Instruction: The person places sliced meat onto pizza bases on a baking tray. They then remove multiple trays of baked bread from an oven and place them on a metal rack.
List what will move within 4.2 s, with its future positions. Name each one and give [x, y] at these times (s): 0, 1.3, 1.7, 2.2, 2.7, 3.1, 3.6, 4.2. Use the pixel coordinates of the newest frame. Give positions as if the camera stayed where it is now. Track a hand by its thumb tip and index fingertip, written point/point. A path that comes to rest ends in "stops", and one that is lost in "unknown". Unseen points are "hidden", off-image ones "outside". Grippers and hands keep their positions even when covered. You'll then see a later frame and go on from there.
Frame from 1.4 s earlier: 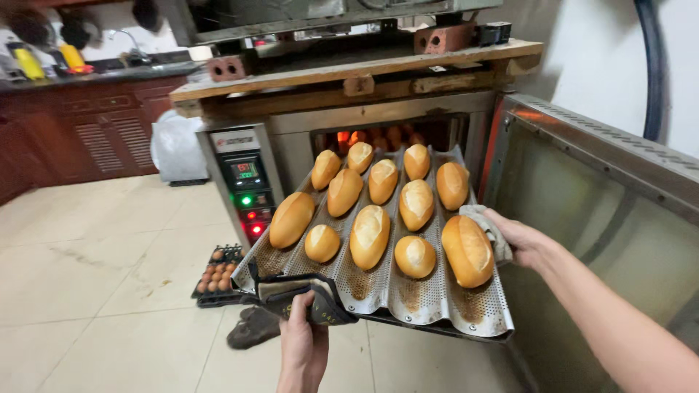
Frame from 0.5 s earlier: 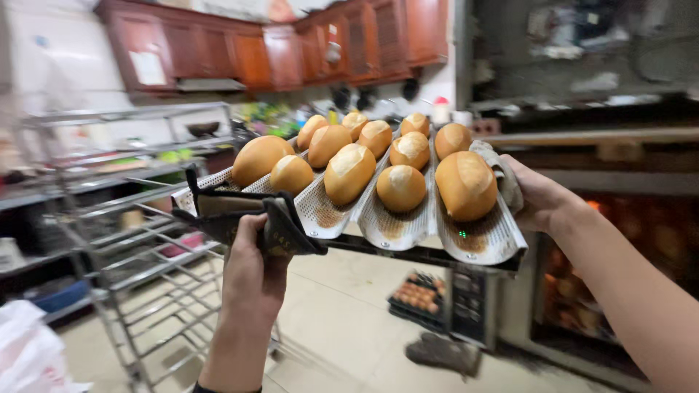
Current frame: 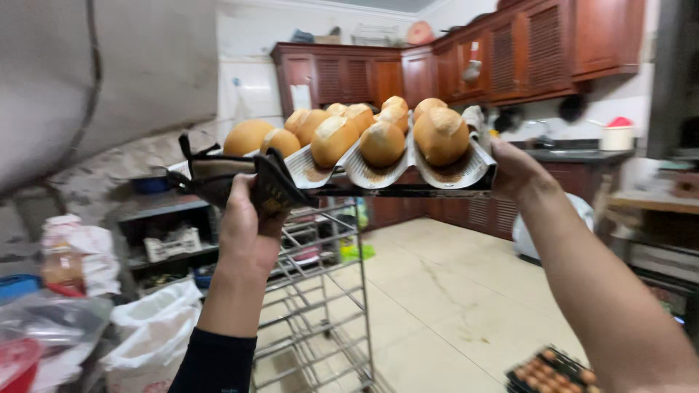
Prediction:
perforated tray of oval and round bread rolls: [347, 151] [282, 133] [275, 135] [278, 135] [278, 135] hidden hidden hidden
black pot holder: [246, 180] [255, 152] [253, 147] [250, 155] [281, 206] [370, 286] outside outside
grey cloth: [478, 131] [366, 147] [357, 150] [357, 163] [384, 192] [514, 298] outside outside
left hand: [251, 172]/[262, 170] [261, 137]/[254, 140] [257, 132]/[253, 140] [260, 146]/[251, 151] [285, 204]/[286, 200] [362, 287]/[368, 281] outside/[595, 386] outside
right hand: [464, 117]/[438, 133] [366, 134]/[360, 138] [357, 137]/[351, 141] [362, 151]/[356, 158] [397, 179]/[384, 184] [539, 287]/[520, 278] outside outside

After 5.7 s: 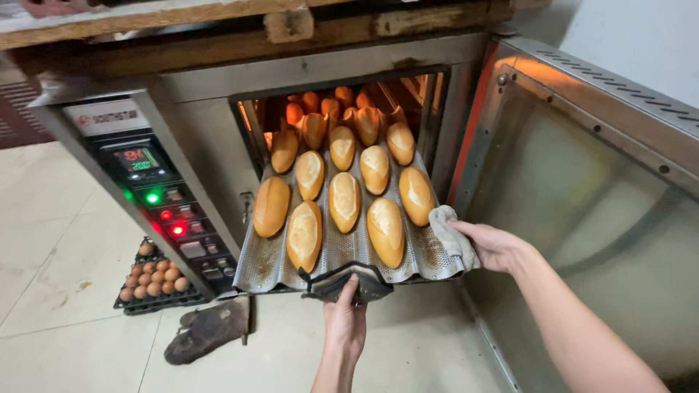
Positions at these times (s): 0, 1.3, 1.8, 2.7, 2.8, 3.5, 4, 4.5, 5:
perforated tray of oval bread rolls: [344, 202] [351, 222] [351, 251] outside outside hidden hidden hidden hidden
black pot holder: [347, 284] [357, 335] [350, 372] outside outside hidden hidden hidden hidden
grey cloth: [453, 237] [451, 205] [471, 237] [339, 316] [225, 331] hidden hidden hidden hidden
left hand: [352, 279]/[344, 268] [358, 331]/[351, 317] [354, 366]/[344, 350] outside unknown
right hand: [447, 220]/[434, 232] [439, 181]/[429, 201] [459, 207]/[440, 224] [307, 276]/[283, 299] [175, 292]/[151, 324] unknown

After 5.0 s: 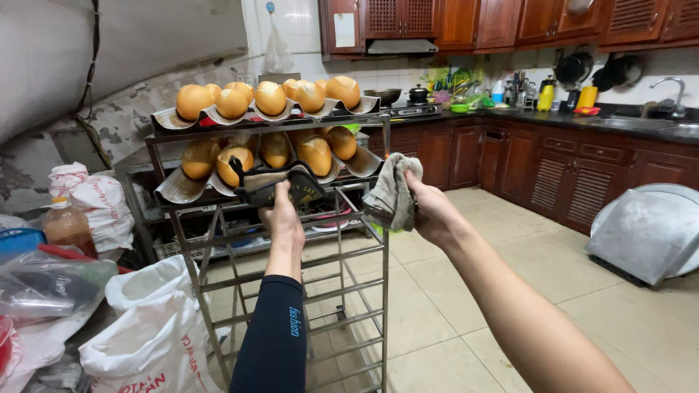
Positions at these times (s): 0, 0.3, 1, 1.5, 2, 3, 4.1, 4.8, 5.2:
black pot holder: [278, 186] [276, 182] [308, 261] outside outside outside outside outside outside
grey cloth: [393, 192] [393, 199] [483, 298] outside hidden hidden hidden hidden hidden
left hand: [282, 166]/[272, 162] [284, 164]/[280, 167] [305, 257]/[307, 248] outside outside outside outside outside outside
right hand: [410, 170]/[390, 180] [409, 179]/[390, 185] [507, 277]/[478, 278] outside unknown

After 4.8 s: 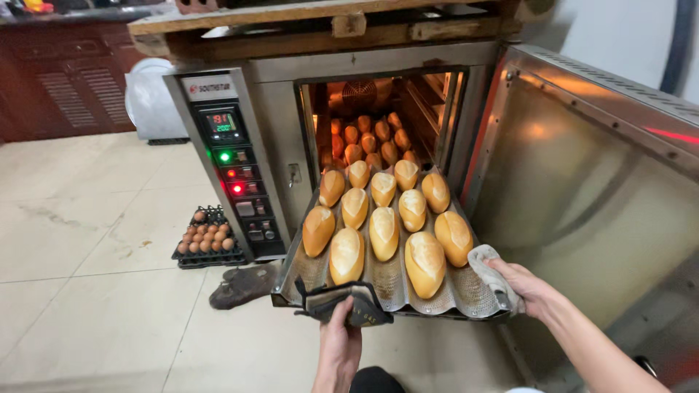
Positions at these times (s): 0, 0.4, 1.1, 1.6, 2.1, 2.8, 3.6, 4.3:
perforated tray of oval bread rolls: [384, 231] [353, 256] outside hidden hidden hidden hidden hidden
black pot holder: [344, 303] [287, 337] outside hidden hidden hidden outside outside
grey cloth: [495, 277] [496, 296] [222, 244] outside outside outside outside [89, 198]
left hand: [347, 301]/[345, 290] [288, 333]/[291, 320] outside unknown
right hand: [486, 262]/[474, 272] [486, 270]/[465, 281] [200, 223]/[190, 246] outside outside outside outside [91, 166]/[80, 182]

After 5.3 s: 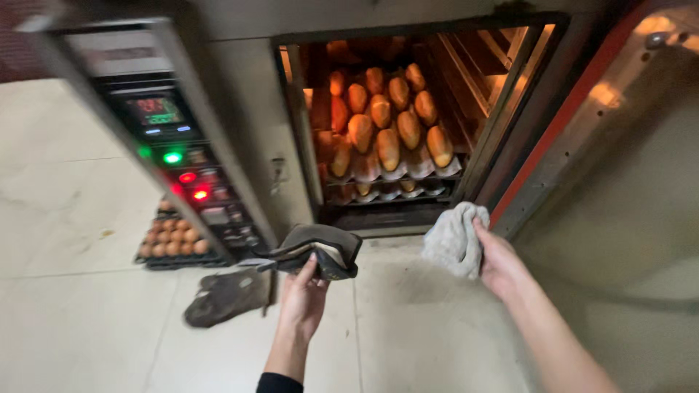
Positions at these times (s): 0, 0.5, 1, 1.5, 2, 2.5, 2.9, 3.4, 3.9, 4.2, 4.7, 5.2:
perforated tray of fifteen long bread rolls: [384, 126] [384, 126] [380, 131] [390, 171] [389, 227] [387, 244] [386, 267] [387, 321] outside outside hidden hidden
black pot holder: [315, 252] [361, 200] [355, 192] [367, 253] [351, 338] [345, 362] [332, 381] outside outside hidden hidden hidden
grey cloth: [455, 240] [459, 252] [468, 264] [512, 224] [496, 251] [480, 273] [490, 301] [528, 348] [416, 391] outside outside outside
left hand: [312, 258]/[308, 242] [359, 197]/[365, 198] [358, 186]/[357, 186] [370, 249]/[369, 247] [353, 333]/[351, 323] [347, 355]/[342, 341] [334, 375]/[330, 356] outside outside unknown
right hand: [476, 219]/[461, 221] [479, 237]/[466, 239] [489, 249]/[475, 251] [522, 202]/[508, 210] [496, 232]/[493, 243] [472, 261]/[465, 269] [478, 284]/[470, 290] [519, 325]/[496, 332] [391, 357]/[361, 367] outside outside outside

